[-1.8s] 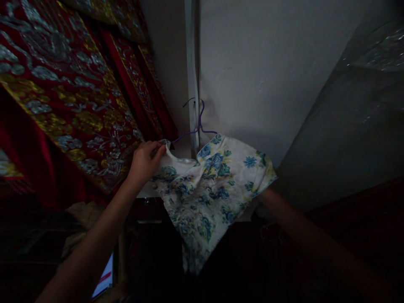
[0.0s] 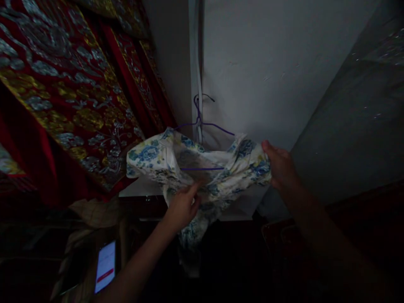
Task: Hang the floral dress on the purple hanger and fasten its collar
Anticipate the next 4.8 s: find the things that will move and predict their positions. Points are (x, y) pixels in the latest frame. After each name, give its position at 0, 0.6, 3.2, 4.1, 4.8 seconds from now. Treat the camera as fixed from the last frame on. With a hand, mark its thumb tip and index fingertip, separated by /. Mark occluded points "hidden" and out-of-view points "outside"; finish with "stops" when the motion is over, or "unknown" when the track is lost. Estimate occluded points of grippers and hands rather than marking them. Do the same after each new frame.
white floral dress: (205, 195) (205, 187) (178, 220) (190, 213) (198, 202)
left hand: (197, 197)/(201, 182) (210, 223)/(217, 217) (168, 191)/(163, 192) (163, 215)/(162, 222) (164, 188)/(168, 191)
right hand: (260, 137)/(257, 146) (212, 230)/(211, 223) (208, 210)/(199, 217) (206, 163)/(200, 149) (220, 168)/(212, 159)

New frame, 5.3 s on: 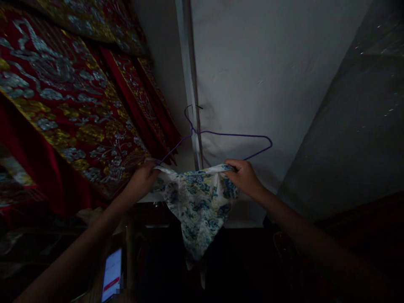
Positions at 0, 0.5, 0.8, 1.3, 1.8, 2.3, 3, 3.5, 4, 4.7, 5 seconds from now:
white floral dress: (198, 205) (204, 195) (204, 196) (209, 194) (204, 194) (186, 251) (194, 184) (187, 200) (186, 198) (193, 191) (190, 189)
purple wire hanger: (197, 138) (197, 137) (195, 137) (191, 134) (191, 134) (164, 167) (218, 126) (201, 139) stops
left hand: (160, 171)/(162, 170) (163, 158)/(173, 148) (160, 153)/(166, 146) (164, 143)/(169, 146) (166, 145)/(164, 146) (182, 143)/(185, 157) (164, 183)/(182, 187) (194, 231)/(192, 215) (188, 240)/(171, 227) (211, 221)/(213, 228) (207, 207)/(205, 200)
right hand: (224, 172)/(230, 177) (242, 159)/(248, 136) (239, 154)/(239, 156) unknown

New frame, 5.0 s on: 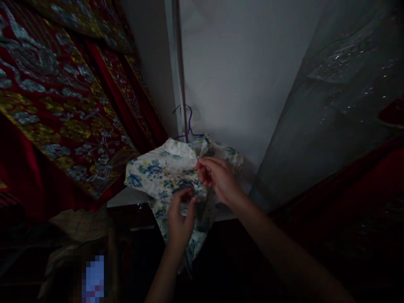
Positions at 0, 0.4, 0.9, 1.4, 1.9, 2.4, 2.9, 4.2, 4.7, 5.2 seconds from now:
white floral dress: (180, 181) (189, 191) (189, 182) (191, 186) (192, 176) (192, 174) (191, 175) (191, 177) (190, 182) (185, 182)
left hand: (194, 199)/(193, 193) (189, 170)/(195, 166) (184, 181)/(191, 184) (187, 182)/(192, 182) (188, 180)/(191, 182) (187, 181)/(189, 186) (186, 181)/(186, 185) (185, 183)/(188, 181) (188, 175)/(195, 168) (194, 172)/(194, 170)
right hand: (199, 160)/(196, 170) (197, 170)/(194, 182) (195, 181)/(190, 190) (198, 171)/(198, 179) (196, 179)/(196, 178) (191, 173)/(192, 181) (195, 173)/(195, 179) (194, 177)/(195, 184) (192, 175)/(191, 177) (195, 163)/(195, 174)

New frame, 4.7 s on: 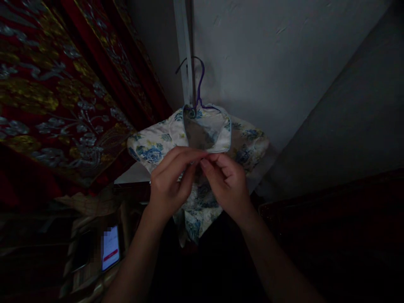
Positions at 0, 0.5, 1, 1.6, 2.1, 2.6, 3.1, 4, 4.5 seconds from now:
white floral dress: (199, 173) (192, 172) (200, 175) (200, 165) (198, 164) (198, 163) (186, 171) (188, 184) (195, 179)
left hand: (196, 163)/(206, 155) (204, 158)/(204, 155) (204, 156)/(204, 154) (187, 157)/(189, 163) (188, 167)/(177, 166) (193, 170)/(175, 159) (201, 150)/(202, 153) (197, 128)/(202, 123) (199, 164)/(201, 160)
right hand: (201, 163)/(200, 165) (206, 147)/(205, 162) (205, 150)/(206, 164) (200, 168)/(196, 177) (202, 174)/(198, 182) (206, 170)/(203, 183) (202, 137)/(204, 149) (201, 151)/(205, 165) (201, 157)/(202, 167)

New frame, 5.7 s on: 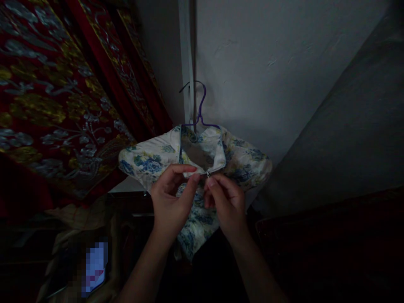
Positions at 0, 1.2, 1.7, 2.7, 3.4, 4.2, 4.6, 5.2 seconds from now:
left hand: (198, 175)/(195, 172) (193, 187)/(192, 186) (196, 182)/(190, 180) (192, 171)/(196, 171) (197, 180)/(200, 178) (194, 176)/(196, 170) (195, 168)/(191, 161) (196, 190)/(192, 182)
right hand: (208, 178)/(205, 192) (203, 192)/(198, 201) (199, 195)/(194, 208) (203, 180)/(203, 198) (207, 181)/(208, 201) stops

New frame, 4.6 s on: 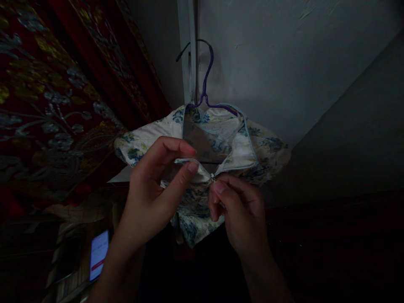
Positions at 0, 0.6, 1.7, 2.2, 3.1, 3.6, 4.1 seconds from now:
white floral dress: (203, 171) (205, 169) (188, 178) (202, 192) (212, 218) (209, 261) (181, 212)
left hand: (198, 164)/(193, 154) (200, 189)/(194, 180) (221, 186)/(219, 192) (207, 122)/(210, 133) (175, 185)/(183, 190) (193, 199)/(198, 184) (140, 206)/(135, 224)
right hand: (213, 180)/(215, 205) (212, 180)/(215, 206) (233, 141)/(237, 163) (221, 152)/(223, 172) (251, 211)/(249, 224) (204, 252)/(211, 248) (209, 161)/(206, 161)

